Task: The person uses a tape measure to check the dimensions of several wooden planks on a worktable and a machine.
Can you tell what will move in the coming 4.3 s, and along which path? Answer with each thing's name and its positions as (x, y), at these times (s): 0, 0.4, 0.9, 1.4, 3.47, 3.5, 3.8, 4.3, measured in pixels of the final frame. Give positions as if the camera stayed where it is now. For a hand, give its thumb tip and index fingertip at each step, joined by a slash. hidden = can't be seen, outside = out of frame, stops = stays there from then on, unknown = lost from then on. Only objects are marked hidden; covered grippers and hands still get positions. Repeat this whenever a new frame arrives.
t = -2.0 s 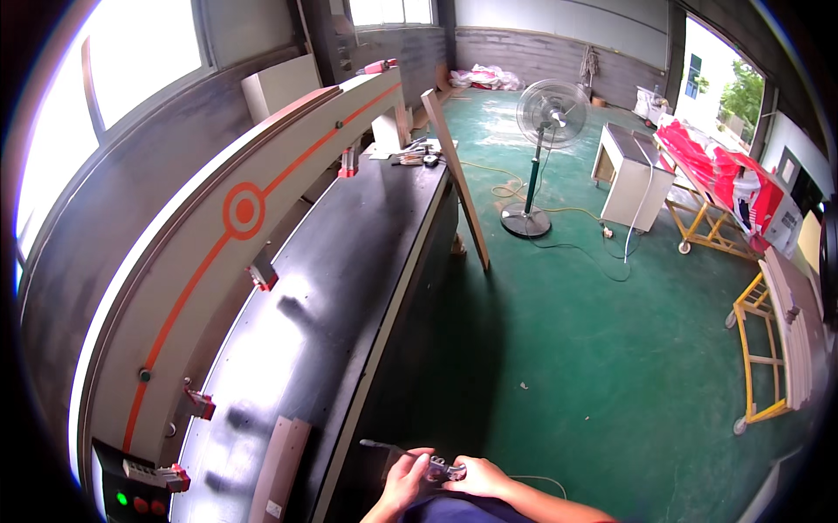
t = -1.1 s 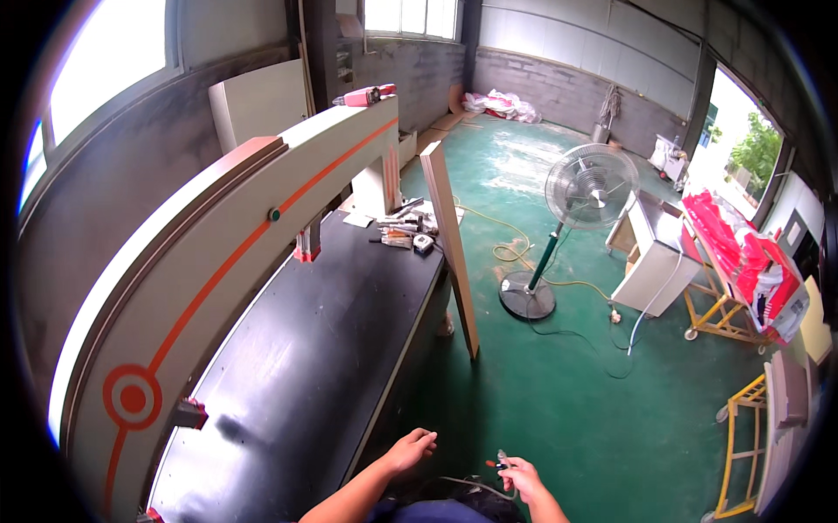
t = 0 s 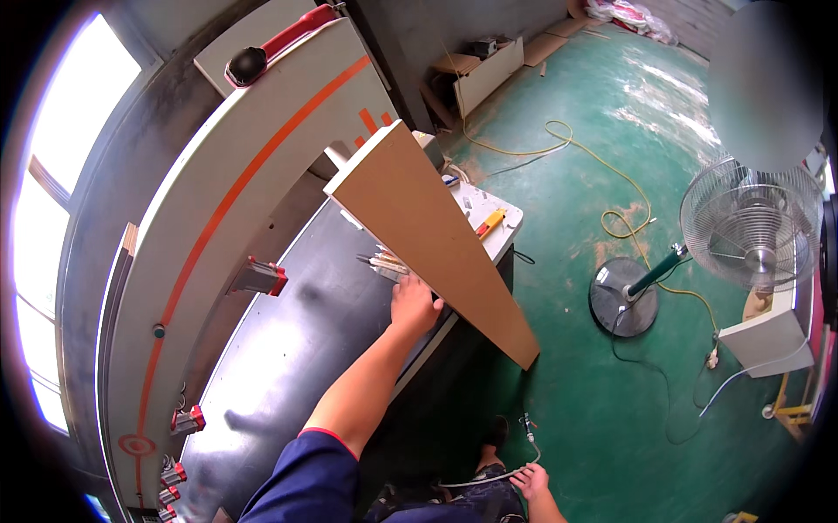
air blow gun with hose: (528, 426) (539, 427) (511, 444) (511, 444) hidden hidden hidden hidden
tape measure: (433, 298) (413, 331) (418, 324) (427, 333) outside outside outside outside
left hand: (439, 303)/(425, 276) (417, 349)/(409, 328) (435, 342)/(417, 323) (441, 342)/(419, 322) outside outside outside outside
right hand: (528, 464)/(523, 465) (521, 463)/(521, 461) (491, 406)/(489, 400) (385, 215)/(361, 166) outside outside outside outside

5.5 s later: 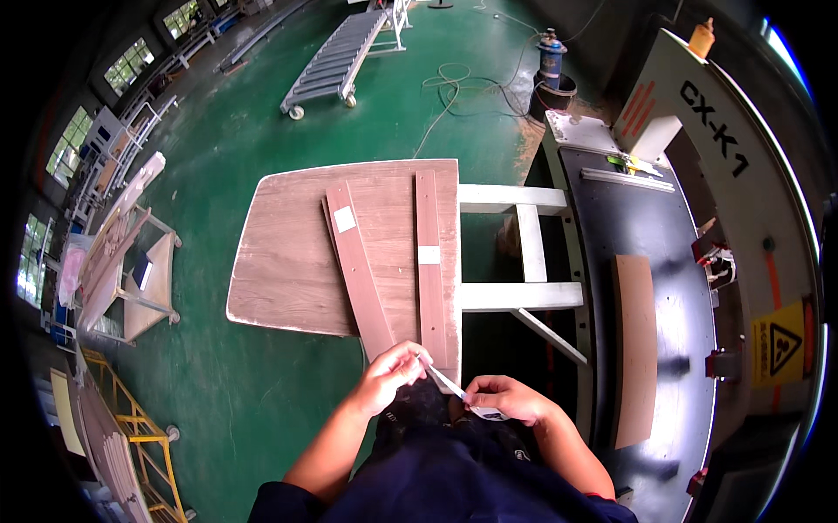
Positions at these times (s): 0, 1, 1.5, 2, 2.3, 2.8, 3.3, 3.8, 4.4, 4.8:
tape measure: (487, 409) (542, 388) (562, 467) (593, 489) (638, 455) (645, 418) (651, 407) stops
narrow brown plank with label and drilled holes: (429, 258) (500, 240) (603, 343) (627, 358) stops
left hand: (417, 361)/(429, 365) (499, 270)/(481, 235) (571, 326)/(605, 326) (622, 343)/(635, 357) (625, 347)/(644, 345) (609, 373)/(604, 372) (609, 380)/(603, 375) (608, 384)/(603, 379) stops
right hand: (468, 401)/(463, 402) (535, 370)/(531, 380) (569, 453)/(560, 455) (596, 478)/(590, 479) (636, 449)/(635, 451) (641, 412)/(643, 417) (645, 406)/(647, 410) stops

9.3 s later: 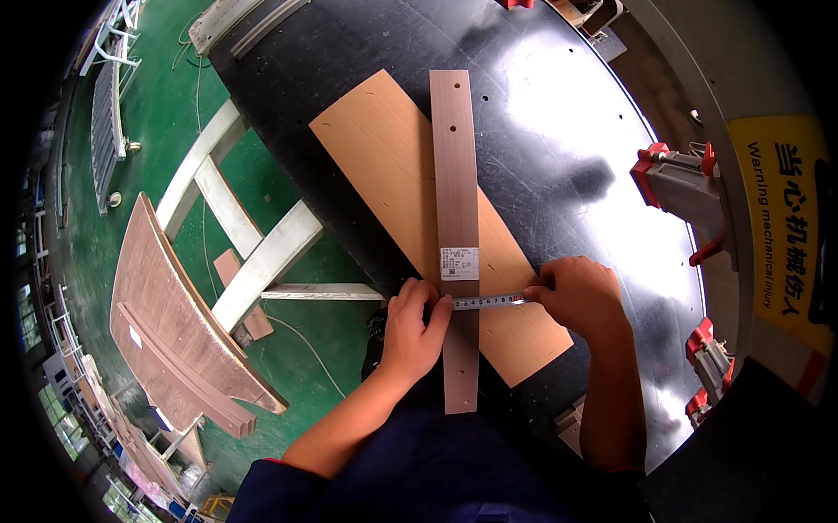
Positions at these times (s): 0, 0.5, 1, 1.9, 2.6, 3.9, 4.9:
left hand: (446, 300)/(432, 306) (447, 300)/(433, 306) (447, 300)/(435, 305) (437, 306)/(437, 302) (440, 307)/(437, 303) (442, 300)/(451, 276) (443, 300)/(451, 276)
right hand: (527, 294)/(543, 295) (528, 293)/(544, 293) (529, 295)/(543, 294) (531, 292)/(550, 293) (532, 292)/(553, 294) (535, 292)/(554, 281) (535, 290)/(553, 278)

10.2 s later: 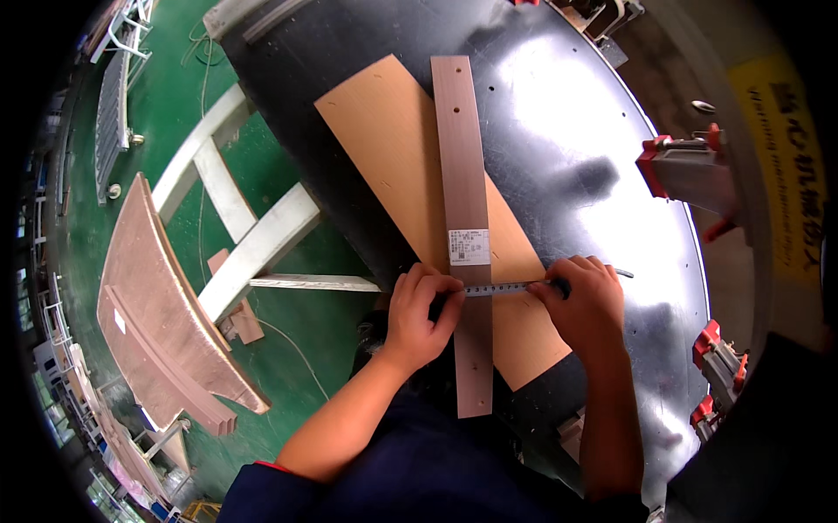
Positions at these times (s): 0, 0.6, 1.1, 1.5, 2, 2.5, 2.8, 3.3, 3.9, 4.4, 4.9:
tape measure: (558, 285) (567, 288) (568, 292) (567, 292) (567, 289) (566, 288) (571, 286) stops
left hand: (456, 293)/(454, 285) (459, 308)/(462, 294) (462, 308)/(462, 290) (454, 304)/(456, 287) (453, 298)/(453, 283) (452, 292)/(452, 281) (452, 290)/(453, 280) (440, 289)/(452, 279) stops
right hand: (535, 285)/(552, 282) (539, 300)/(557, 287) (542, 301)/(559, 288) (538, 296)/(556, 287) (538, 291)/(557, 286) (540, 289)/(558, 283) stops

